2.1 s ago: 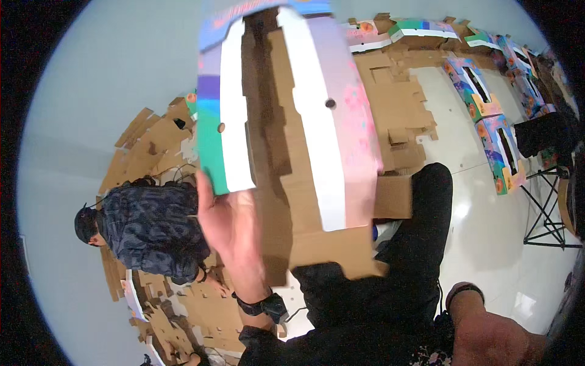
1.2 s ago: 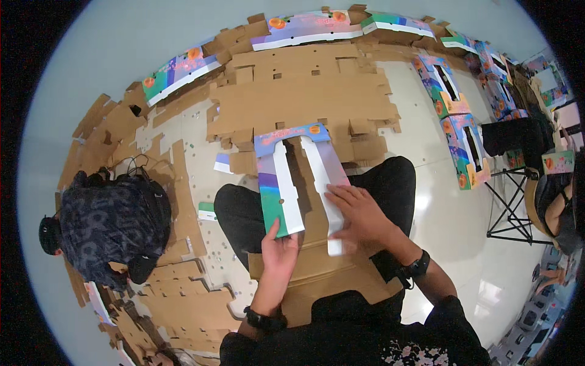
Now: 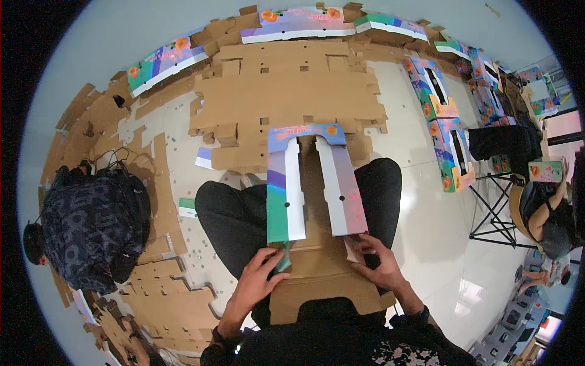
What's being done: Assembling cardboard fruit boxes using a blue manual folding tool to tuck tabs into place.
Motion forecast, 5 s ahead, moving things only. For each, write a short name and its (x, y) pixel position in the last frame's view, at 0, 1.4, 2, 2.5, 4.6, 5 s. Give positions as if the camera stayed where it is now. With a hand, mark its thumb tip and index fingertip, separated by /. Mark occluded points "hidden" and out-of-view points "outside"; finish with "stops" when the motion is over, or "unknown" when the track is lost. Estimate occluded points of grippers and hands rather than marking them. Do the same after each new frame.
colorful cardboard fruit box: (317, 210) (297, 202) (296, 194) (300, 194) (427, 161) (425, 163)
left hand: (285, 274)/(280, 252) (264, 224)/(247, 202) (265, 207)/(258, 196) (269, 210)/(259, 202) (332, 265)/(341, 252) (257, 221)/(257, 215)
right hand: (355, 265)/(365, 231) (352, 221)/(363, 194) (349, 194)/(343, 185) (345, 197)/(349, 180) (414, 184)/(419, 179) (361, 152)/(374, 146)

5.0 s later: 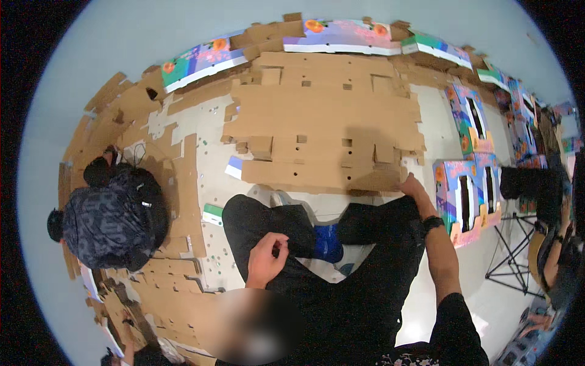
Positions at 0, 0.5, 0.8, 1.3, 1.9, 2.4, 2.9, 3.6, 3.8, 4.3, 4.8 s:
colorful cardboard fruit box: (324, 117) (312, 121) (308, 133) (316, 219) (310, 217) (325, 245) (331, 254) (333, 269) (332, 270) (330, 269) (335, 266)
left hand: (283, 245)/(284, 240) (287, 243)/(286, 236) (286, 245)/(285, 238) (318, 288)/(310, 268) (317, 286)/(320, 256) (311, 301)/(323, 285) (279, 316)/(282, 302) (274, 304)/(254, 281) (274, 307)/(254, 289) (263, 318)/(247, 307) (261, 314)/(246, 303)
right hand: (395, 182)/(409, 176) (391, 173)/(400, 171) (413, 159)/(413, 163) (282, 361)/(266, 333) (373, 284)/(386, 262) (392, 273)/(426, 243) (393, 317)/(393, 308) (413, 300)/(436, 260) (411, 298)/(430, 268) (438, 303)/(442, 291) (446, 302)/(441, 294)

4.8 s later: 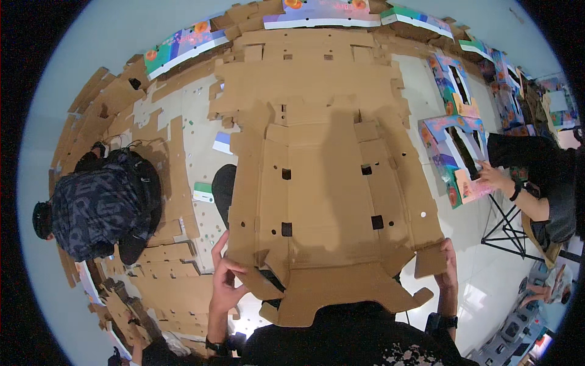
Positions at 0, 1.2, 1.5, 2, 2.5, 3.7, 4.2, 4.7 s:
left hand: (259, 280)/(242, 270) (298, 261)/(309, 230) (288, 272)/(301, 245) (307, 263)/(306, 244) (299, 278)/(305, 269) (286, 224)/(279, 205) (280, 215)/(288, 212) (285, 217)/(287, 212)
right hand: (447, 257)/(440, 250) (386, 249)/(372, 222) (390, 263)/(375, 229) (377, 255)/(368, 227) (388, 260)/(368, 220) (380, 214)/(381, 194) (376, 208)/(372, 199) (376, 207)/(373, 200)

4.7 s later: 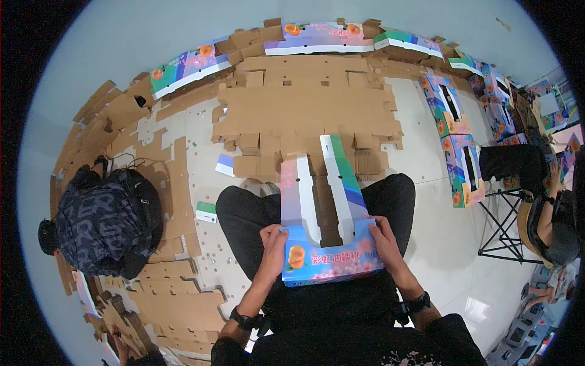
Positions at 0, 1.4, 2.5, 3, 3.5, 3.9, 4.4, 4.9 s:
colorful cardboard fruit box: (326, 217) (326, 215) (322, 197) (327, 197) (323, 195) (324, 194) (319, 175) (322, 211)
left hand: (286, 235)/(288, 231) (288, 228)/(282, 217) (291, 301)/(275, 282) (280, 291)/(276, 271) (274, 282)/(271, 248) (279, 278)/(266, 249) (244, 225)/(179, 191) (259, 214)/(166, 182)
right hand: (371, 225)/(368, 218) (368, 224)/(369, 218) (381, 271)/(389, 236) (382, 268)/(390, 236) (379, 269)/(388, 234) (379, 269)/(389, 235) (388, 241)/(402, 200) (383, 260)/(391, 215)

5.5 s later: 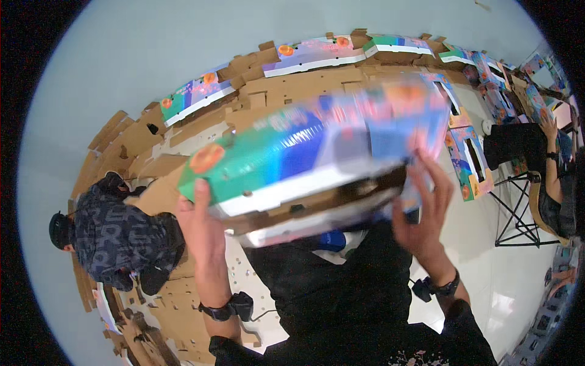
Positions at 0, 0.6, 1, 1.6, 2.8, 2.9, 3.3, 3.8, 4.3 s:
colorful cardboard fruit box: (315, 165) (313, 156) (329, 219) (327, 224) (327, 203) stops
left hand: (205, 180)/(207, 164) (238, 171)/(254, 154) (290, 222)/(297, 215) (291, 281)/(270, 260) (291, 258)/(286, 231) (290, 258)/(283, 230) (296, 214)/(285, 205) (293, 212)/(298, 206) (295, 212)/(296, 212)
right hand: (399, 200)/(409, 168) (364, 190)/(375, 138) (366, 217)/(367, 199) (390, 264)/(398, 239) (383, 245)/(376, 227) (383, 245)/(377, 225) (370, 209)/(374, 196) (370, 207)/(368, 201) (366, 207)/(367, 200)

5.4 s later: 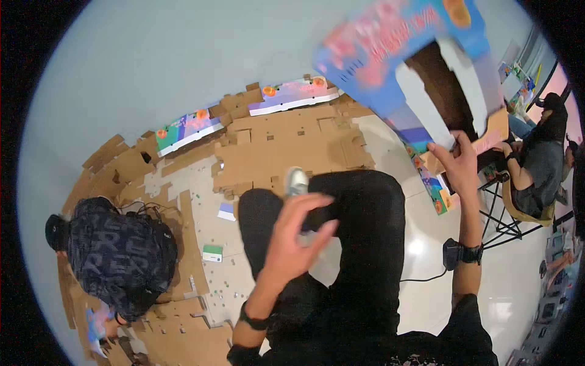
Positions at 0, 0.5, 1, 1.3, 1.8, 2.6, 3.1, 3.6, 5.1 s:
colorful cardboard fruit box: (425, 78) (432, 171) (439, 167) stops
flat die-cut cardboard box blank: (291, 154) (291, 154) (291, 154) (291, 154) (288, 166) (307, 186) (322, 206) (319, 202) (315, 201)
left hand: (331, 225)/(325, 201) (254, 226)/(254, 224) (252, 225)/(251, 214) (248, 231)/(245, 220) (266, 237)/(268, 232) (318, 236)/(320, 209) (304, 295)/(296, 283) (301, 297)/(292, 285) (293, 296)/(280, 275)
right hand: (430, 150)/(444, 139) (441, 195)/(449, 200) (407, 190)/(407, 186) (351, 201)/(362, 192) (349, 168)/(349, 168) (278, 311)/(273, 297) (395, 295)/(405, 280) (418, 275)/(431, 248) (391, 284)/(413, 230)

